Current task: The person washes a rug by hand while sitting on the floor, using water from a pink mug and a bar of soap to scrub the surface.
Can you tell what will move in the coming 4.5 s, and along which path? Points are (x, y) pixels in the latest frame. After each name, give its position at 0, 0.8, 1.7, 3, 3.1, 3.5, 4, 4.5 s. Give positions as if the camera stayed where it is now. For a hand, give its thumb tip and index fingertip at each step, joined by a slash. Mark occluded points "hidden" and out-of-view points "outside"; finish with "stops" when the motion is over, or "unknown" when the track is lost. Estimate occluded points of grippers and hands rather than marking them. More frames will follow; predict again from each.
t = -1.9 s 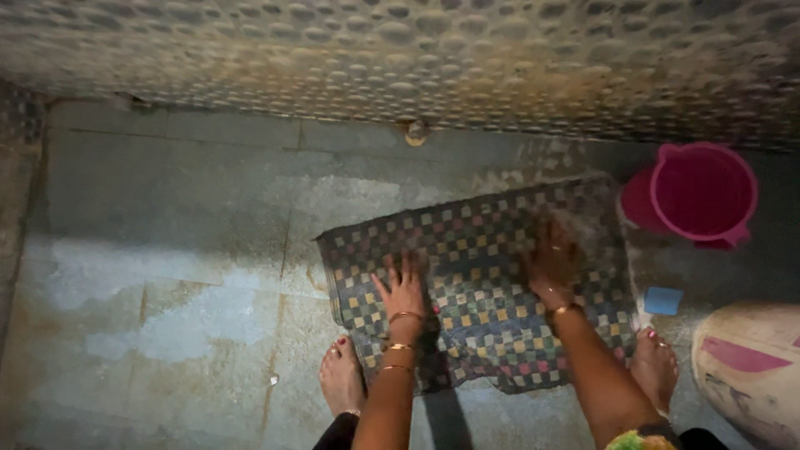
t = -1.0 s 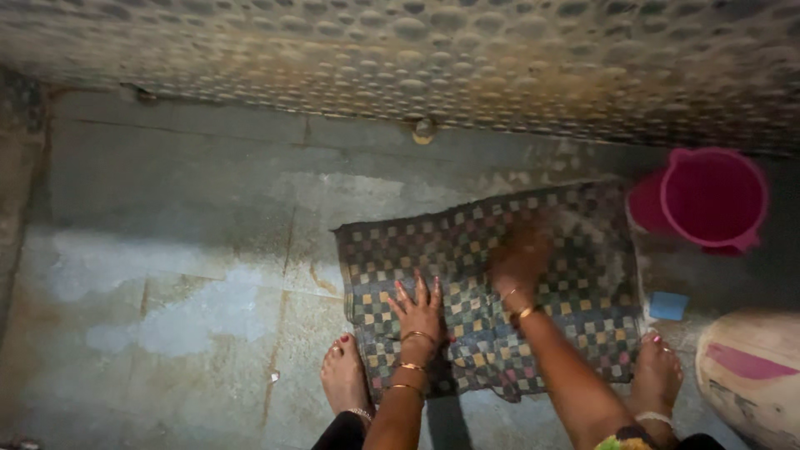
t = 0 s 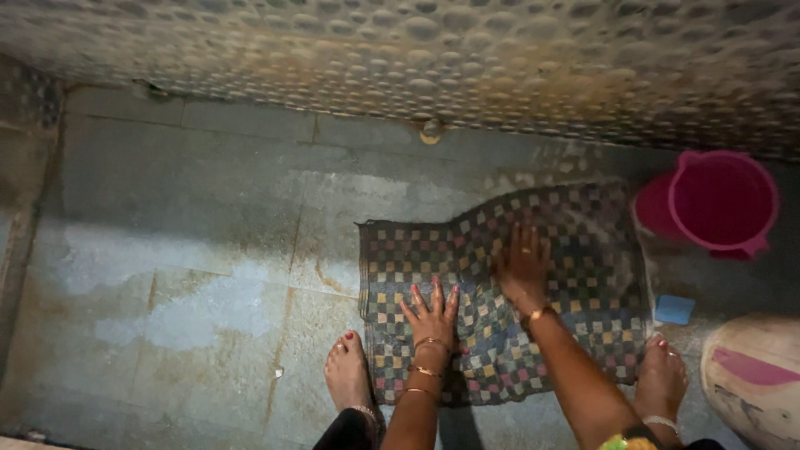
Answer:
dark multicolored checkered rug: (504, 297) (524, 294) stops
left hand: (465, 350)/(454, 285) (454, 354)/(419, 298) (426, 341)/(426, 309) (430, 340)/(429, 303) (431, 342)/(429, 306) (431, 342)/(431, 304) (433, 339)/(429, 302) (434, 335)/(429, 299)
right hand: (494, 251)/(517, 224) (522, 273)/(535, 246) (431, 304)/(427, 276) (438, 251)/(438, 209) (426, 274)/(424, 244) (431, 235)/(440, 210) (443, 260)/(444, 236) (452, 303)/(450, 269)

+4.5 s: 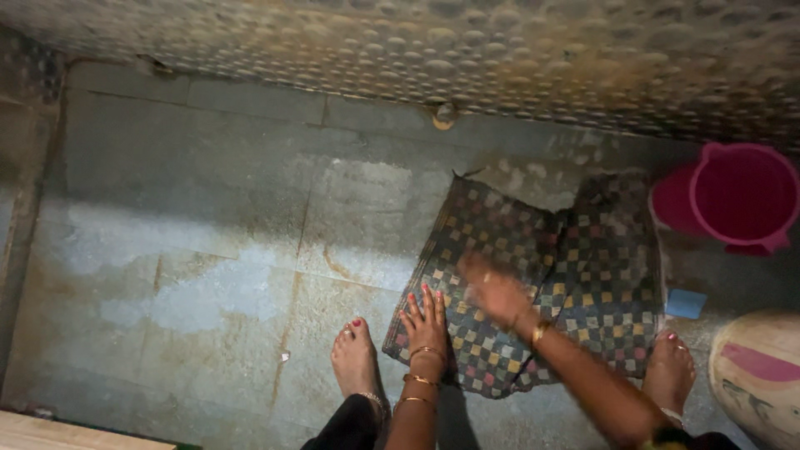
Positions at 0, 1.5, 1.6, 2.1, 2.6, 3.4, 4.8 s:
right hand: (462, 294)/(460, 258) (482, 232)/(513, 204) (462, 272)/(483, 238) (455, 253)/(461, 226) (448, 247)/(450, 226) (433, 297)/(427, 270) (477, 244)/(518, 225)

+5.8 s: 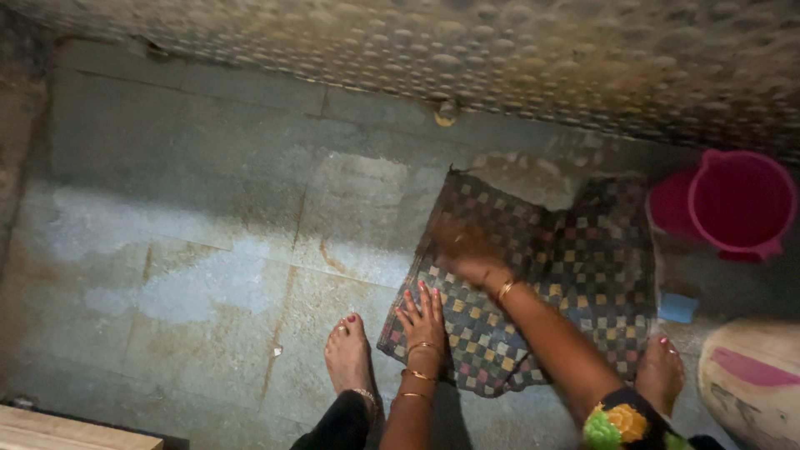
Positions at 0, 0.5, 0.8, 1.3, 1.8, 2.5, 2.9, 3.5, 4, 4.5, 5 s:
dark multicolored checkered rug: (531, 285) (535, 281) (529, 280) (534, 283) (532, 283) (532, 285) (529, 282) (532, 271) stops
left hand: (438, 328)/(432, 288) (441, 329)/(435, 290) (438, 322)/(433, 294) (441, 328)/(433, 287) (440, 322)/(433, 284) (441, 328)/(433, 289) (440, 340)/(429, 289) (436, 320)/(415, 291) (453, 342)/(420, 294) (443, 326)/(420, 293) (448, 334)/(417, 296)
right hand: (434, 264)/(431, 228) (434, 247)/(437, 210) (424, 288)/(411, 260) (435, 259)/(440, 224) (461, 274)/(476, 260) (464, 289)/(470, 255) (431, 305)/(435, 267) (453, 261)/(461, 234) (433, 264)/(430, 232) (429, 266)/(424, 240) (460, 233)/(461, 209)

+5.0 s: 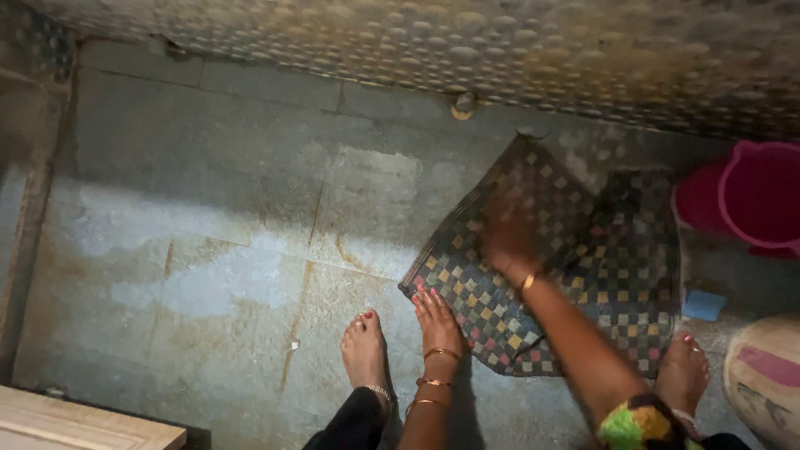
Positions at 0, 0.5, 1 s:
right hand: (476, 229)/(477, 205) (497, 249)/(515, 222) (513, 243)/(526, 218)

